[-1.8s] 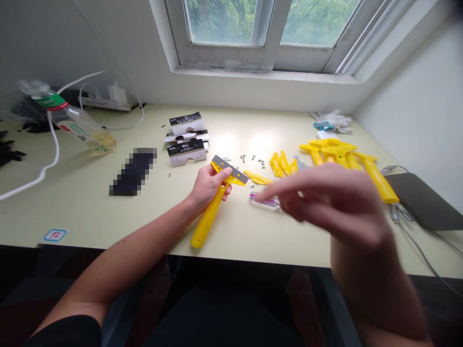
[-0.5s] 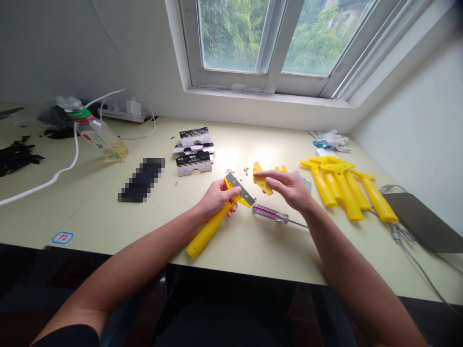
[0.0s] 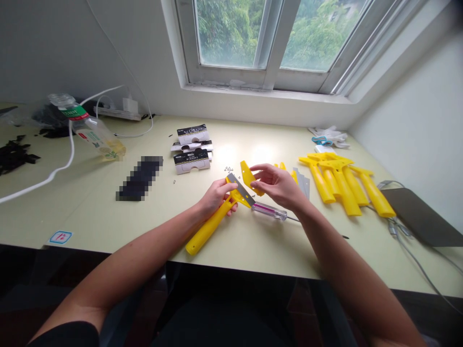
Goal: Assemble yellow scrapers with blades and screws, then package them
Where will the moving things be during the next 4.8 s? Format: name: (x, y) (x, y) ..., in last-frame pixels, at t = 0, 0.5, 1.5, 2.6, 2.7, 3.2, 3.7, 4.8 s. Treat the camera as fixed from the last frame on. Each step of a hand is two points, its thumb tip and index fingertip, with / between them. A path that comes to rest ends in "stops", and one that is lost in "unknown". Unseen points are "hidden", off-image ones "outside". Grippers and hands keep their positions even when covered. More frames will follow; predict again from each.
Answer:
yellow scraper with blade: (217, 217) (217, 217) (218, 218) (198, 189) (201, 191) (205, 193) (213, 212) (234, 198)
yellow blade cover plate: (249, 177) (239, 191) (240, 189) (208, 158) (214, 161) (216, 164) (239, 185) (247, 193)
left hand: (241, 184)/(240, 189) (236, 177)/(238, 188) (248, 192)/(244, 180) (211, 158)/(209, 159) (216, 161)/(213, 162) (221, 164)/(215, 165) (242, 185)/(240, 186) (247, 197)/(244, 182)
right hand: (251, 184)/(249, 172) (241, 190)/(240, 187) (246, 186)/(242, 186) (258, 188)/(252, 189) (264, 185)/(257, 186) (242, 176)/(238, 180) (246, 173)/(246, 176) (242, 184)/(245, 187)

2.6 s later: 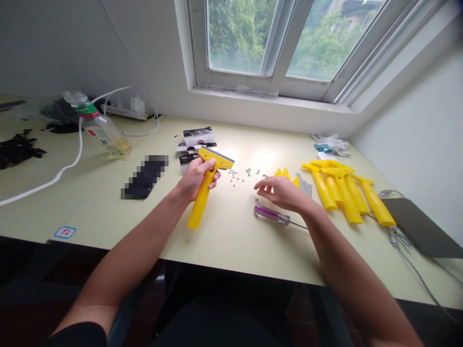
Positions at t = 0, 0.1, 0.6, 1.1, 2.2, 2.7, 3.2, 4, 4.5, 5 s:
yellow scraper with blade: (204, 190) (207, 192) (210, 195) (218, 214) (239, 200) (246, 195) (242, 190) (219, 203) (220, 209) (221, 210)
yellow blade cover plate: (215, 160) (220, 163) (222, 167) (244, 188) (251, 197) (256, 195) (252, 189) (236, 172) (238, 176) (239, 178)
left hand: (219, 161)/(216, 162) (222, 164)/(219, 165) (227, 167)/(221, 168) (248, 189)/(245, 189) (252, 201)/(249, 185) (240, 204)/(255, 205) (237, 196)/(251, 189) (238, 183)/(236, 172) (243, 187)/(241, 177) (246, 191)/(243, 181)
right hand: (262, 192)/(255, 193) (267, 189)/(260, 190) (246, 180)/(242, 183) (252, 176)/(252, 180) (248, 187)/(249, 190) (250, 184)/(255, 188) (261, 176)/(253, 178) (259, 187)/(259, 188) (254, 182)/(250, 184) (251, 184)/(250, 186)

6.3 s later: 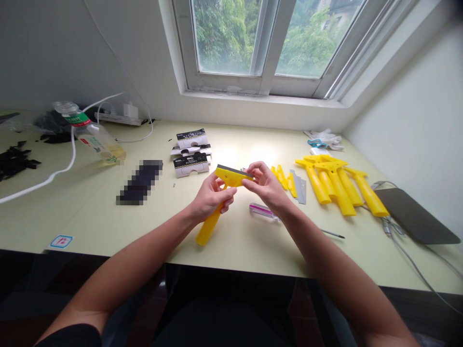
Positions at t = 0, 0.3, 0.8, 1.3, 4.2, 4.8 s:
yellow scraper with blade: (216, 210) (216, 210) (211, 207) (214, 208) (208, 202) (207, 203)
yellow blade cover plate: (233, 177) (232, 176) (225, 172) (227, 176) (216, 170) (218, 171)
purple-handled screwdriver: (265, 211) (265, 211) (261, 209) (364, 164) hidden (307, 167)
left hand: (240, 190)/(234, 179) (240, 190)/(234, 178) (234, 183)/(227, 173) (234, 184)/(227, 175) (227, 180)/(220, 171) (227, 180)/(221, 171)
right hand: (243, 180)/(249, 174) (242, 179)/(243, 169) (270, 216)/(266, 215) (348, 156)/(359, 152) unknown

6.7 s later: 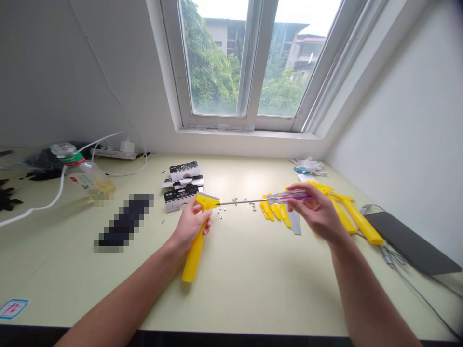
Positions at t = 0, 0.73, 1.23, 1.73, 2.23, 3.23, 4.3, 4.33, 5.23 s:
yellow scraper with blade: (197, 243) (199, 235) (201, 235) (200, 230) (202, 230) (199, 233) (207, 244) (207, 243) (191, 205)
yellow blade cover plate: (207, 201) (205, 195) (211, 198) (212, 193) (205, 196) (208, 197) (220, 205) (221, 205) (203, 179)
purple-handled screwdriver: (289, 197) (275, 242) (268, 243) stops
left hand: (215, 210)/(209, 202) (207, 201)/(207, 194) (210, 204)/(210, 196) (211, 203)/(206, 197) (215, 209)/(211, 200) (213, 201)/(212, 203) (227, 215)/(227, 215) (227, 214)/(227, 215) (203, 199)/(204, 182)
right hand: (292, 199)/(294, 190) (276, 250)/(267, 238) unknown

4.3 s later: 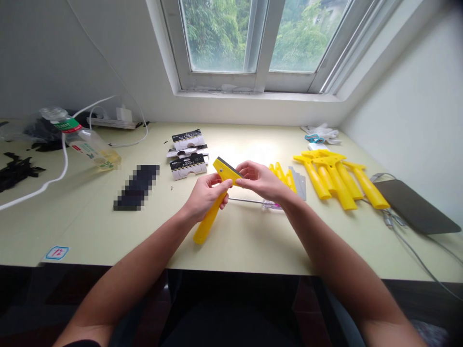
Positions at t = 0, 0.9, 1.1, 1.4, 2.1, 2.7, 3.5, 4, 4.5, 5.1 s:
yellow scraper with blade: (215, 206) (197, 171) (177, 169) (166, 167) (223, 195) (224, 204) (223, 211) (223, 211) (222, 206) (203, 187)
yellow blade cover plate: (227, 172) (209, 144) (183, 131) (167, 128) (241, 166) (244, 171) (247, 179) (248, 180) (245, 177) (218, 156)
purple-handled screwdriver: (273, 205) (273, 205) (273, 205) (273, 205) (273, 205) (273, 205) (273, 205) (273, 205) (273, 205) (317, 177)
left hand: (234, 180)/(234, 181) (209, 165)/(210, 148) (187, 150)/(181, 132) (174, 145)/(166, 127) (235, 179)/(237, 165) (239, 186)/(244, 173) (244, 200)/(246, 182) (243, 197)/(248, 182) (239, 193)/(242, 175) (215, 170)/(215, 155)
right hand: (236, 182)/(236, 176) (225, 176)/(217, 178) (187, 186)/(179, 183) (175, 187)/(172, 188) (251, 176)/(247, 173) (248, 174)/(246, 176) (247, 181)/(244, 179) (247, 182)/(243, 176) (256, 178)/(249, 167) (315, 181)/(306, 173)

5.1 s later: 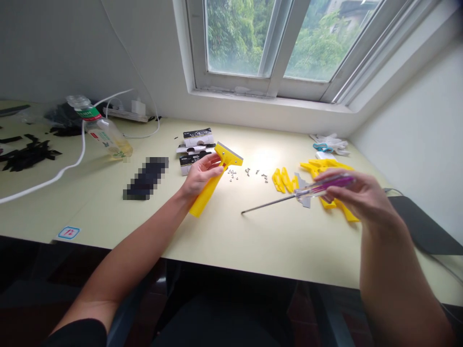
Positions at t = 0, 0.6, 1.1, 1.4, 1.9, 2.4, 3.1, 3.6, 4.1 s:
yellow scraper with blade: (211, 185) (220, 198) (220, 199) (221, 199) (217, 196) stops
yellow blade cover plate: (229, 156) (242, 169) (243, 171) (242, 169) (234, 164) (229, 162) stops
purple-handled screwdriver: (326, 185) (351, 168) (346, 168) (334, 167) (335, 170) (321, 166) (316, 167) (319, 167) (320, 167)
left hand: (225, 169)/(225, 155) (237, 182)/(239, 167) (239, 183)/(240, 168) (238, 182)/(239, 169) (233, 177)/(232, 166) stops
right hand: (322, 189)/(314, 180) (352, 160)/(355, 159) (347, 158)/(351, 158) (342, 153)/(332, 158) (334, 166)/(346, 160) (321, 167)/(333, 151) (314, 169)/(320, 155) (315, 169)/(324, 153) (317, 168)/(325, 152)

